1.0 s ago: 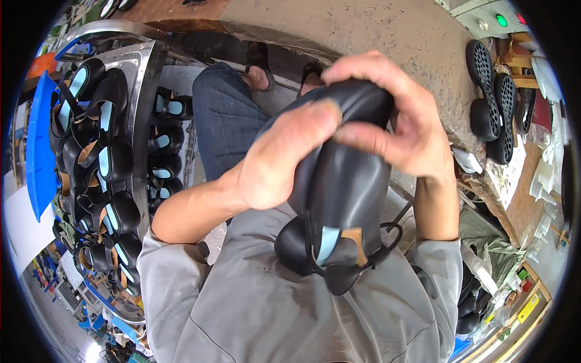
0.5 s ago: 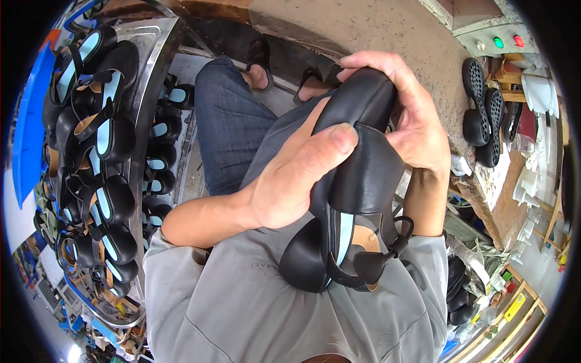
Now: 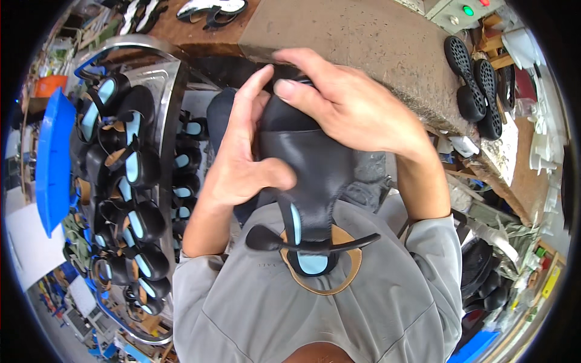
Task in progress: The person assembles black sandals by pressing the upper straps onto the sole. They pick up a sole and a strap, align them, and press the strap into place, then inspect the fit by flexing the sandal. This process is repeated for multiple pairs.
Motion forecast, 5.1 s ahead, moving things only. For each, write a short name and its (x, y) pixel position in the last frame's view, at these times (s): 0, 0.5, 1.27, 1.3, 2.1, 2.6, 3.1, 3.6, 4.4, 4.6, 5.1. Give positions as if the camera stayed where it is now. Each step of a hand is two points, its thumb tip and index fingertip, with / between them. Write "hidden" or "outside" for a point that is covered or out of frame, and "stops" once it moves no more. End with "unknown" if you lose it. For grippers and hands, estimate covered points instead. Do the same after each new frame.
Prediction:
black platform sandal with light blue insole: (307, 172) (297, 185) (333, 177) (335, 177) (337, 180) (339, 182) (341, 167) (336, 159) (327, 161) (330, 176) (330, 170)
left hand: (292, 170)/(269, 74) (275, 196)/(255, 128) (338, 192)/(310, 184) (338, 193)/(309, 186) (329, 206)/(299, 195) (323, 211)/(295, 200) (339, 190)/(310, 194) (340, 189)/(327, 192) (328, 171)/(336, 96) (327, 183)/(329, 97) (335, 166)/(334, 93)
right hand: (297, 95)/(291, 59) (356, 179)/(294, 113) (355, 192)/(307, 93) (357, 192)/(307, 95) (354, 196)/(314, 105) (363, 201)/(317, 103) (368, 184)/(350, 116) (367, 166)/(376, 139) (356, 170)/(361, 131) (359, 177)/(358, 140) (350, 158)/(346, 152)

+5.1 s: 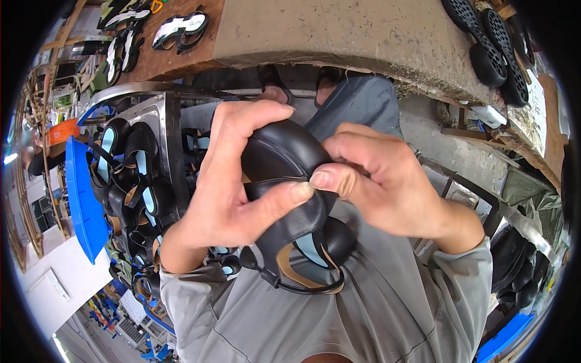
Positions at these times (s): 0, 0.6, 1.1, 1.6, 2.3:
black platform sandal with light blue insole: (292, 201) (289, 203) (289, 197) (297, 201) (225, 143)
left hand: (298, 196)/(278, 112) (277, 207)/(264, 111) (305, 182)/(286, 108) (279, 155)/(280, 121) (123, 163)/(145, 100)
right hand: (314, 184)/(319, 170) (320, 197)/(292, 149) (311, 151)/(292, 138) (302, 138)/(275, 106) (319, 236)/(345, 133)

